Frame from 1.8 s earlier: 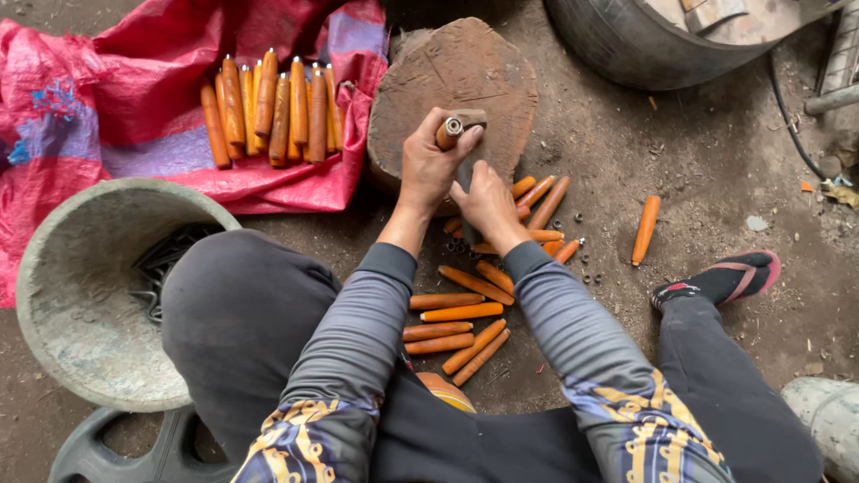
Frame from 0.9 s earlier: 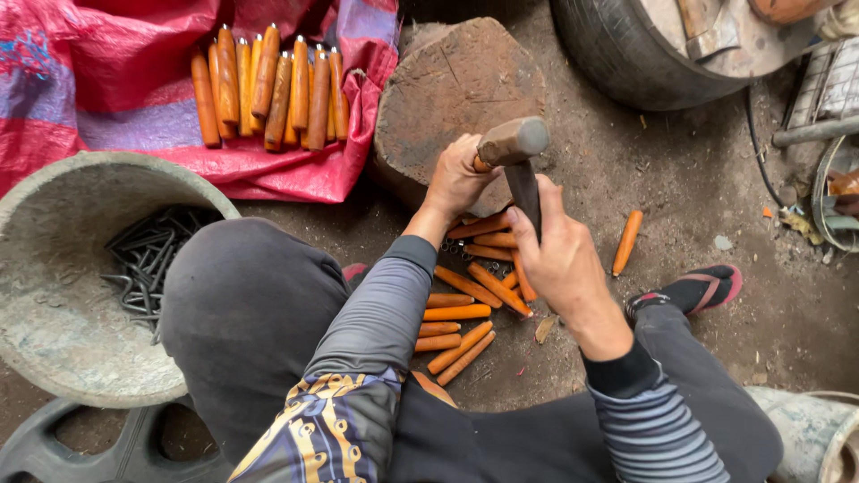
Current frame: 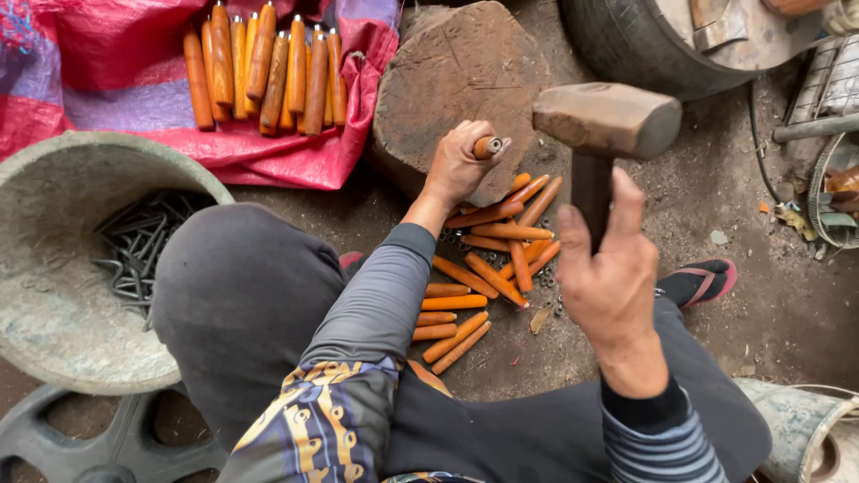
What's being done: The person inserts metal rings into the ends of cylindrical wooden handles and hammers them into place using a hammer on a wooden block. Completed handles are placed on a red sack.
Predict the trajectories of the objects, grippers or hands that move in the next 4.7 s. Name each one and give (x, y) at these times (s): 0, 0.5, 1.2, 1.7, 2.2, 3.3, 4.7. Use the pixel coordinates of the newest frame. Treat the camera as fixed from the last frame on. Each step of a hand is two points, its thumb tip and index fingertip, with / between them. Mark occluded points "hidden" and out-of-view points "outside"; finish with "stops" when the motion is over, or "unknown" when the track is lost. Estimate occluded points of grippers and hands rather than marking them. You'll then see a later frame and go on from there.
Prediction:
small sledge hammer: (593, 172) (573, 190) (501, 131) (502, 143) stops
brown wooden handle: (483, 149) (485, 125) (468, 109) (277, 12) (294, 64) (308, 76) (308, 76)
orange-brown wooden handle: (519, 266) (519, 266) (519, 266) (519, 266) (525, 268) (576, 245) (559, 202)
small metal ring: (494, 145) (498, 114) (475, 50) outside hidden (310, 24) (310, 24)
small metal ring: hidden hidden hidden hidden hidden (534, 287) (556, 192)
left hand: (507, 145)/(487, 146) (511, 127)/(493, 123) (487, 91)/(449, 31) (303, 16)/outside (304, 10)/outside (539, 264)/(519, 250) (548, 214)/(543, 194)
right hand: (560, 203)/(597, 161) (553, 215)/(569, 196) (499, 191)/(524, 152) (540, 300)/(544, 304) (517, 273)/(523, 279) (524, 294)/(534, 284) (566, 222)/(577, 190)

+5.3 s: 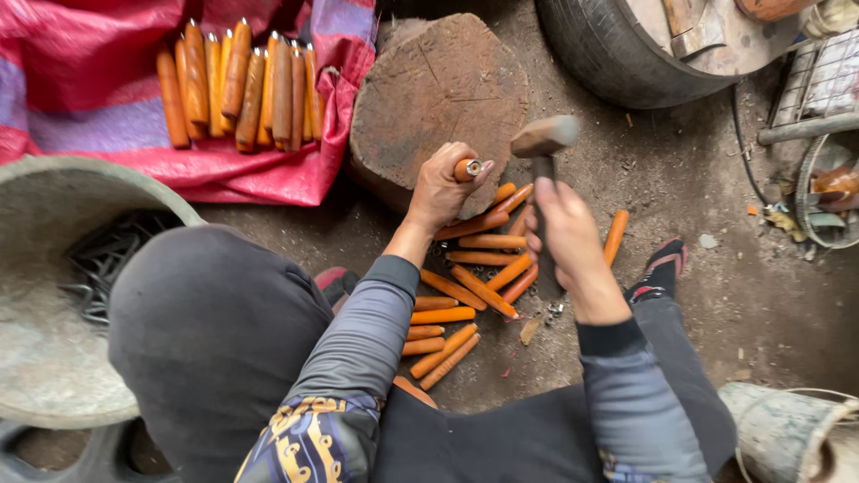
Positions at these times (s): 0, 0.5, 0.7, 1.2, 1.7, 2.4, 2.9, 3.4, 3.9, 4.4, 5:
small sledge hammer: (544, 172) (526, 198) (566, 191) (553, 190) (536, 190) (578, 196) (567, 258) (544, 274) (553, 267) (542, 214) (547, 209)
orange-brown wooden handle: (463, 172) (475, 172) (477, 169) (481, 171) (481, 175) (479, 164) (483, 161) (509, 171) (496, 179) stops
small metal ring: (474, 168) (485, 166) (490, 165) (494, 168) (493, 173) (492, 161) (498, 122) (533, 133) (510, 177) hidden hidden
left hand: (494, 162)/(475, 164) (496, 178)/(483, 164) (498, 172)/(483, 167) (501, 173)/(487, 165) (503, 175)/(487, 167) (501, 172)/(486, 166) (510, 161)/(486, 105) (542, 169)/(536, 112) (527, 180)/(512, 168) (524, 189)/(515, 176) (518, 197)/(507, 179)
right hand: (544, 186)/(535, 201) (522, 205)/(510, 222) (567, 216)/(552, 233) (552, 210)/(543, 231) (540, 202)/(534, 231) (561, 216)/(549, 237) (569, 269)/(548, 290) (550, 282)/(533, 304) (558, 279)/(535, 293) (553, 224)/(545, 243) (540, 214)/(534, 242)

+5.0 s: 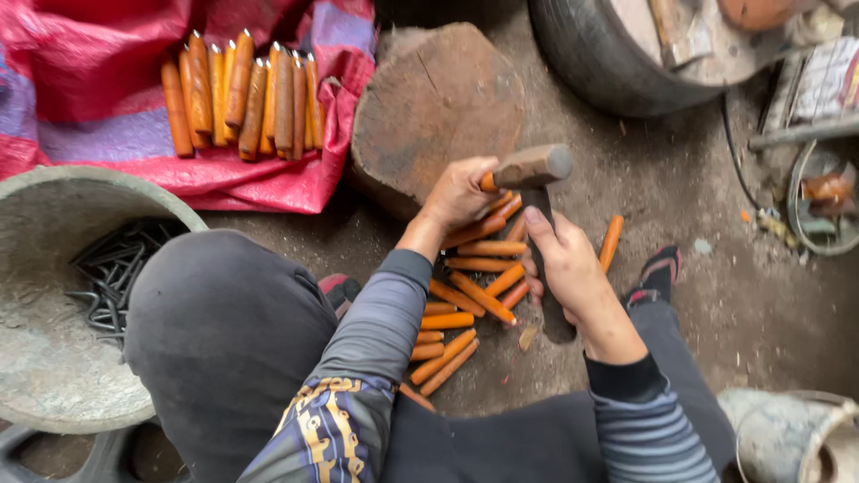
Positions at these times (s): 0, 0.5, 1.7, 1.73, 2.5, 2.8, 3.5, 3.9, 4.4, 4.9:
small sledge hammer: (536, 204) (535, 210) (458, 154) stops
orange-brown wooden handle: (487, 181) (487, 185) outside outside (246, 91) (272, 99) (315, 109) stops
orange wooden handle: (482, 297) (482, 297) (482, 297) (482, 297) (482, 297) (482, 297) (482, 297) (479, 301) (575, 307) (572, 306)
small metal ring: hidden hidden outside outside hidden hidden (312, 57) stops
small metal ring: hidden hidden hidden hidden hidden hidden (512, 304) (591, 290) (625, 317) (617, 320)
left hand: (508, 195)/(497, 178) (505, 197)/(495, 182) outside outside (268, 71)/(258, 54) (267, 57)/(254, 43) (313, 171)/(300, 172) (483, 301)/(483, 295) (554, 322)/(587, 291) (553, 326)/(580, 289)
right hand: (529, 207)/(524, 234) (529, 214)/(524, 242) (507, 222)/(520, 206) (516, 227)/(528, 216) (527, 274)/(534, 271) (532, 292)/(539, 292) (508, 311)/(517, 308) (591, 290)/(591, 287) (627, 324)/(624, 307) (629, 328)/(631, 311)

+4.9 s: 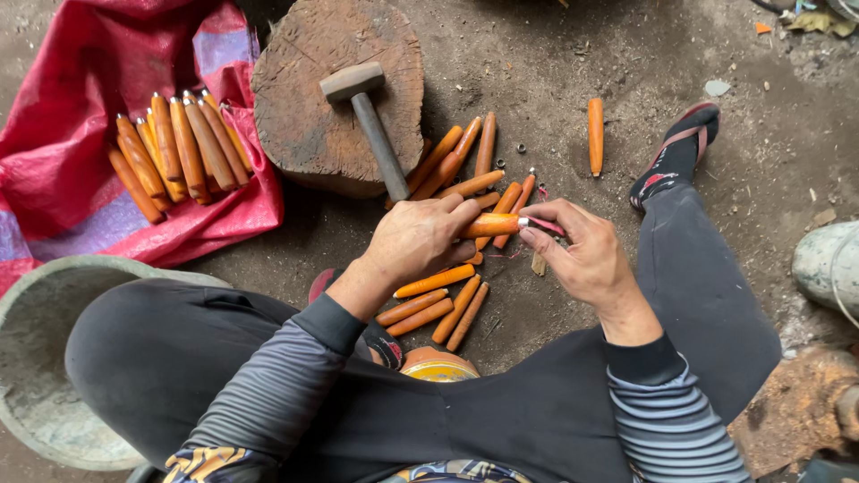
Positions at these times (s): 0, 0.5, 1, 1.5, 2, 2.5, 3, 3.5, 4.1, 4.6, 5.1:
small sledge hammer: (366, 114) (366, 114) (378, 95) (361, 77) (332, 112) (338, 110) (407, 99) (374, 90) (413, 95) (396, 116) (383, 120)
orange wooden handle: (483, 225) (364, 116) (343, 122) (347, 124) (347, 119) (345, 118) (320, 105) (289, 130) (332, 108) (327, 115) (326, 121)
small metal ring: (523, 223) (324, 98) (282, 119) (275, 123) (286, 121) (291, 119) (259, 85) (176, 62) (292, 106) (298, 109) (309, 116)
left hand: (474, 253)/(483, 204) (395, 118)/(374, 105) (370, 106)/(355, 121) (369, 111)/(359, 119) (376, 113)/(361, 111) (380, 114)/(363, 112) (364, 100)/(340, 90) (330, 86)/(297, 35) (377, 115)/(371, 93) (382, 102)/(370, 111) (383, 113)/(380, 94)
right hand: (521, 230)/(523, 209) (530, 221)/(533, 198) (377, 120)/(399, 115) (383, 98)/(377, 127) (337, 135)/(361, 162) (339, 134)/(363, 159) (405, 122)/(418, 149) (368, 139)/(383, 119) (415, 121)/(425, 135) (394, 151)/(407, 151) (385, 156)/(411, 159)

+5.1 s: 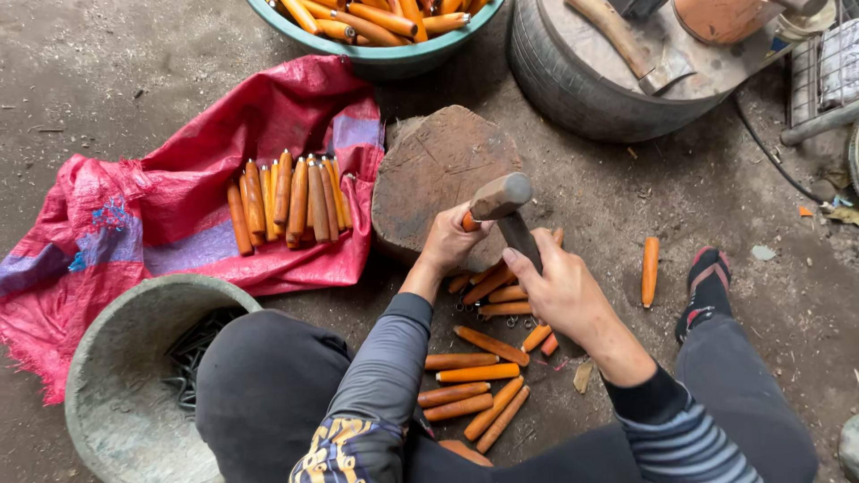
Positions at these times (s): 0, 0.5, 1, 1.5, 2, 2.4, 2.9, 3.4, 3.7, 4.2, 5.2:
small sledge hammer: (514, 231) (524, 245) (503, 207) (498, 213) stops
orange wooden handle: (470, 221) (470, 228) (354, 137) (288, 187) (306, 201) stops
reddish-orange wooden handle: (552, 342) (552, 342) (552, 342) (552, 342) (552, 342) (642, 324) (629, 344) (653, 327) (684, 317) (770, 319) (723, 339)
small metal ring: (478, 217) (477, 224) (345, 105) (296, 159) (302, 166) (308, 171) stops
small metal ring: hidden hidden hidden hidden hidden hidden hidden hidden (591, 361) (612, 303) (596, 316)
left hand: (493, 222)/(492, 208) (492, 227)/(483, 225) (365, 139)/(341, 132) (286, 178)/(273, 163) (333, 164)/(298, 135) (486, 274)/(475, 236) (529, 337)/(516, 336) (536, 328)/(532, 327) (549, 333)/(546, 331) (575, 325)/(571, 310) (567, 330)/(577, 302)
right hand: (513, 258)/(527, 264) (519, 264)/(521, 262) (493, 227)/(514, 207) (569, 280)/(586, 273) (584, 343)/(587, 348) (539, 334)/(545, 338) (547, 358)/(537, 370) (595, 362)/(612, 364) (592, 361)/(603, 360) (619, 306)/(620, 301) (606, 327)/(602, 310)

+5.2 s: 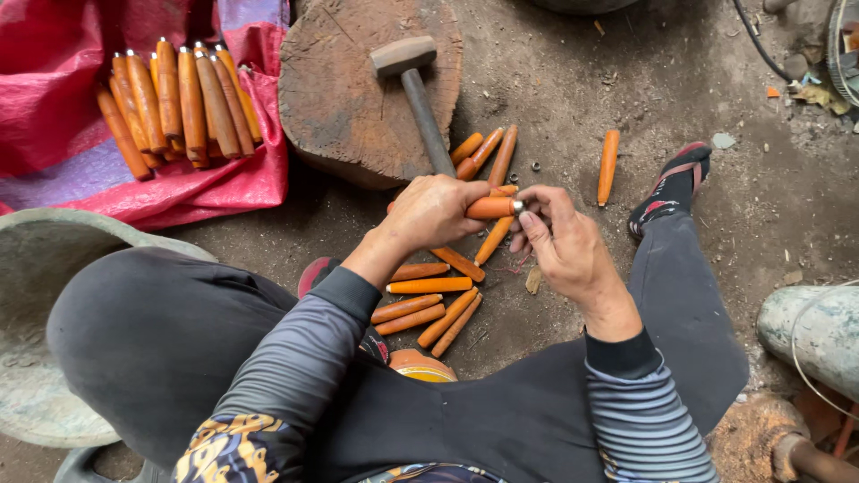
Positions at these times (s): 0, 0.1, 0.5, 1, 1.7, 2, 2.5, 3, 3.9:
small sledge hammer: (415, 91) (415, 91) (423, 90) (504, 90) (446, 138) (420, 132) (435, 124) (429, 123) (501, 188)
reddish-orange wooden handle: (476, 208) (463, 179) (380, 122) (390, 127) (399, 133) (402, 135) (402, 128) (397, 122) (402, 100)
small metal ring: (518, 207) (497, 174) (392, 113) (409, 116) (419, 123) (422, 125) (422, 119) (417, 110) (417, 78)
left hand: (488, 225)/(500, 193) (489, 192)/(478, 168) (420, 117)/(391, 133) (419, 126)/(404, 133) (423, 135)/(412, 126) (425, 131)/(414, 124) (426, 127)/(413, 125) (426, 129)/(411, 125) (432, 105)/(419, 100)
right hand: (526, 218)/(524, 198) (527, 193)/(528, 158) (425, 130)/(446, 114) (541, 146)/(506, 166) (460, 179)/(465, 186) (454, 173)/(453, 194) (467, 168)/(467, 191) (458, 161)/(461, 191) (489, 220)/(485, 206)

